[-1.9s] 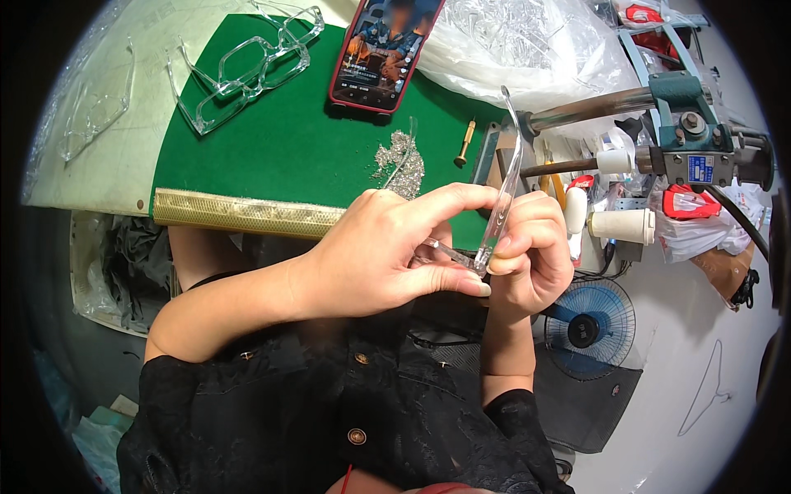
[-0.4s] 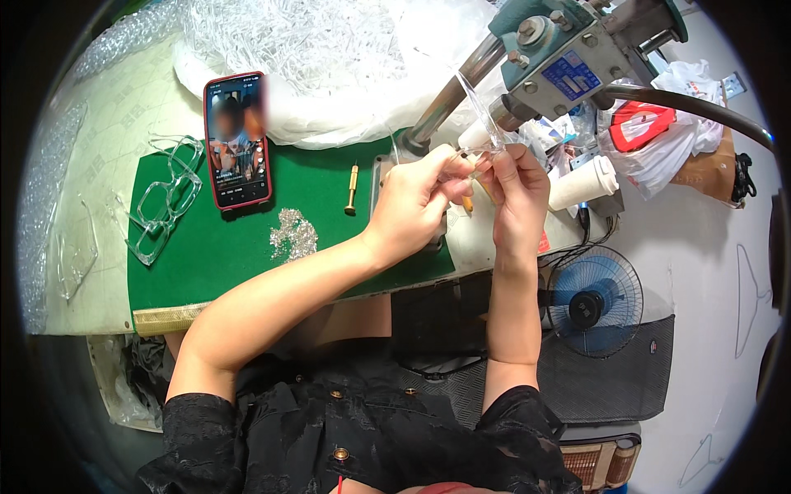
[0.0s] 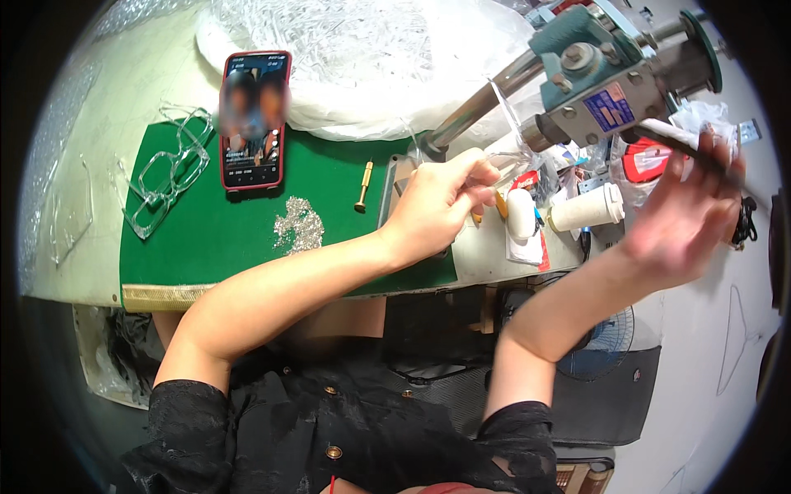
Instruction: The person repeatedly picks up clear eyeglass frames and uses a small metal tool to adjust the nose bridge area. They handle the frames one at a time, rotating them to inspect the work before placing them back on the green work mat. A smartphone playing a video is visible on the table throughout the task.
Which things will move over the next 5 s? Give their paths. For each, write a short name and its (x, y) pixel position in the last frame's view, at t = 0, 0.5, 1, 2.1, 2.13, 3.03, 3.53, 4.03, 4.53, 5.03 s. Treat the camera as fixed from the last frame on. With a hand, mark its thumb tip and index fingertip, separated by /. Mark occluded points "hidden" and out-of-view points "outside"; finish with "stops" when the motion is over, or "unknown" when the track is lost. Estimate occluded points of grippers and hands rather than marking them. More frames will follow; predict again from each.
clear eyeglass frame: (501, 163) (421, 200) (112, 305) (179, 299) (180, 300) (184, 297) (188, 301) (317, 315) (335, 316) (334, 312)
black hand press lever: (692, 151) (667, 134) stops
left hand: (482, 189)/(488, 182) (410, 241)/(440, 175) (86, 249)/(65, 212) (169, 319)/(168, 210) (169, 319)/(169, 209) (170, 318)/(173, 206) (177, 322)/(181, 210) (338, 356)/(334, 243) (357, 349)/(356, 253) (356, 342)/(354, 250)
right hand: (737, 214)/(730, 155) (589, 209)/(602, 183) (351, 283)/(343, 256) (352, 267)/(355, 259) (350, 267)/(355, 258) (355, 265)/(358, 258) (350, 263)/(358, 259) (356, 278)/(370, 277) (330, 319)/(353, 293) (331, 313)/(350, 286)

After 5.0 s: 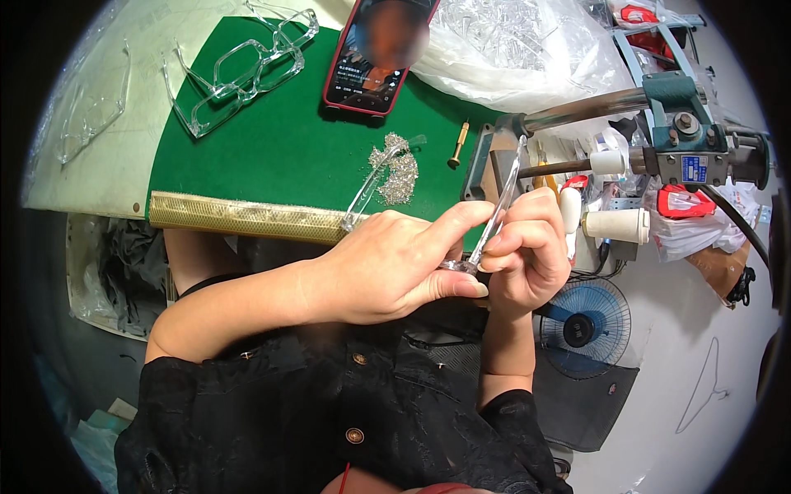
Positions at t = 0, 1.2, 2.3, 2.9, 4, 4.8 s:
clear eyeglass frame: (460, 263) (464, 257) (466, 244) (468, 240) (507, 213) (590, 182)
left hand: (471, 296)/(483, 206) (479, 289)/(487, 207) (485, 264)/(491, 207) (489, 262)/(491, 204) (526, 241)/(526, 160) (567, 195)/(553, 187)
right hand: (472, 263)/(488, 240) (473, 255)/(493, 236) (483, 326)/(480, 218) (479, 316)/(483, 214) (521, 232)/(504, 197) (610, 180)/(606, 176)

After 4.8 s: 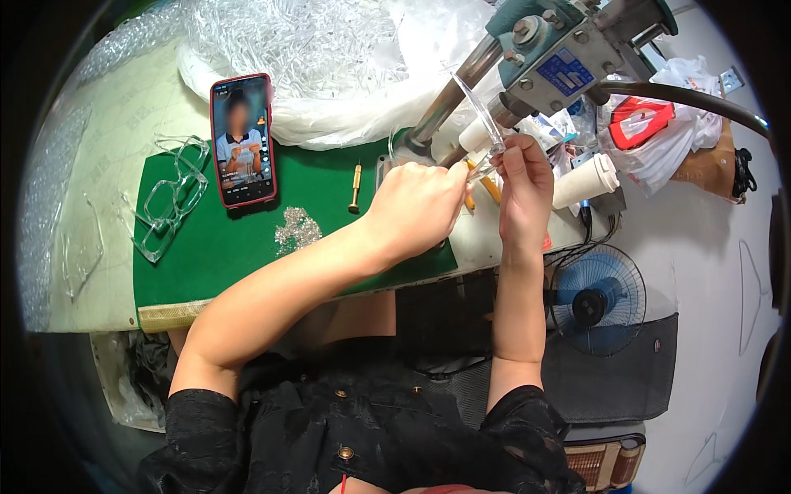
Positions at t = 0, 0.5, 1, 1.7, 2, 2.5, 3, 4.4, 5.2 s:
clear eyeglass frame: (480, 163) (475, 159) (331, 201) (78, 255) (86, 257) stops
clear eyeglass frame: (174, 180) (174, 180) (174, 180) (174, 180) (174, 180) (107, 182) (183, 313) (193, 308) (323, 307)
black hand press lever: (692, 99) (638, 131) (622, 83) stops
left hand: (466, 189)/(447, 188) (474, 181)/(458, 182) (347, 230)/(353, 218) (78, 272)/(94, 270) (149, 168)/(149, 167) (76, 133)/(103, 128) (218, 338)/(190, 247) (230, 329)/(193, 243) (345, 324)/(323, 237)
right hand: (505, 148)/(502, 146) (697, 197)/(693, 153) (536, 177)/(567, 149) (415, 229)/(418, 222) (357, 269)/(344, 248) (349, 270)/(340, 255) (347, 264)/(343, 257) (344, 264)/(348, 257) (316, 294)/(336, 278)

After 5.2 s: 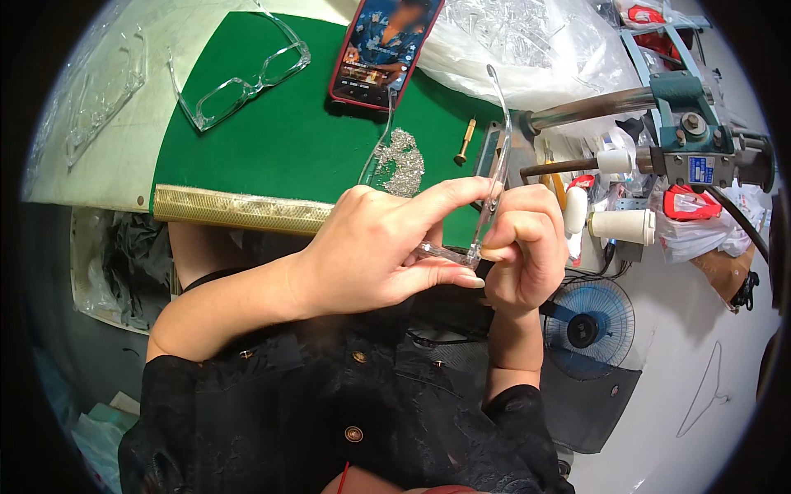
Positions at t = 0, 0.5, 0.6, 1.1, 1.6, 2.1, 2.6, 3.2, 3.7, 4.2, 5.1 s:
clear eyeglass frame: (447, 254) (444, 254) (445, 252) (446, 250) (449, 245) (448, 241) (445, 231) (444, 230) (444, 229) (446, 226) (589, 177)
left hand: (461, 279)/(484, 184) (458, 283)/(482, 187) (461, 283)/(484, 187) (462, 282)/(485, 186) (463, 281)/(483, 188) (463, 276)/(483, 182) (468, 273)/(481, 176) (462, 268)/(481, 176) (463, 267)/(482, 175) (463, 264)/(481, 170) (565, 184)/(574, 179)
right hand: (471, 242)/(491, 233) (473, 250)/(488, 232) (475, 247)/(487, 230) (479, 244)/(489, 232) (478, 248)/(489, 231) (486, 285)/(497, 221) (484, 325)/(483, 208) (485, 320)/(484, 206) (492, 330)/(482, 208) (509, 274)/(504, 199) (613, 181)/(603, 176)

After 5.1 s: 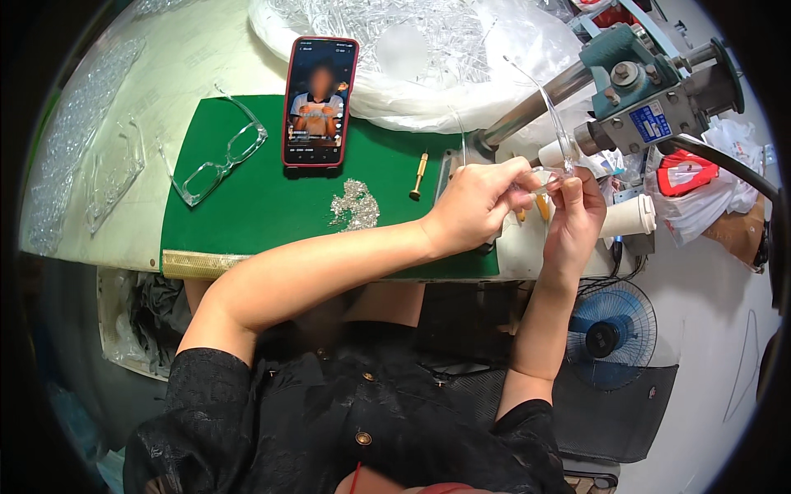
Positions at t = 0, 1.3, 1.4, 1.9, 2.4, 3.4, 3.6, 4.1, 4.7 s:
clear eyeglass frame: (544, 180) (535, 182) (450, 200) (161, 270) (232, 253) (294, 271) (357, 280) (387, 286) (390, 282)
left hand: (521, 194)/(529, 186) (503, 199)/(523, 173) (404, 253)/(460, 196) (113, 237)/(148, 190) (223, 260)/(230, 168) (300, 300)/(308, 190) (379, 309)/(377, 212) (410, 316)/(405, 221) (410, 309)/(409, 221)
right hand: (571, 177)/(561, 175) (720, 213)/(734, 186) (550, 213)/(558, 191) (402, 261)/(387, 245) (398, 251)/(402, 244) (396, 244)/(403, 245) (415, 244)/(426, 247) (395, 272)/(412, 260) (397, 263)/(408, 254)

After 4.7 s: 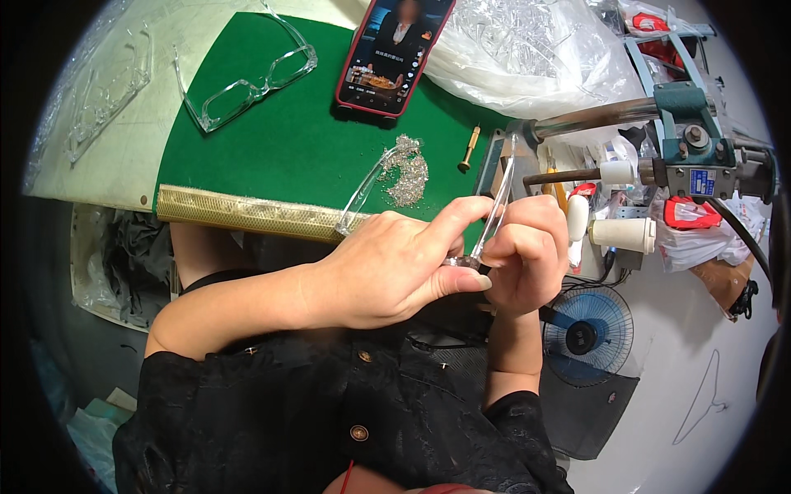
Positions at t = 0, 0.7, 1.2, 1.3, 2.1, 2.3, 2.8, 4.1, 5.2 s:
clear eyeglass frame: (460, 261) (466, 260) (464, 258) (464, 257) (467, 251) (467, 250) (468, 255) (464, 245) (398, 173)
left hand: (476, 292)/(486, 199) (482, 292)/(489, 198) (483, 291)/(486, 196) (485, 289)/(487, 196) (484, 281)/(494, 192) (483, 281)/(493, 191) (480, 288)/(491, 194) (491, 271)/(494, 194) (403, 196)/(414, 84)
right hand: (469, 242)/(493, 236) (483, 247)/(501, 235) (477, 247)/(498, 236) (477, 244)/(499, 234) (481, 238)/(502, 228) (478, 233)/(500, 226) (477, 243)/(504, 230) (467, 309)/(496, 221) (423, 216)/(433, 214)

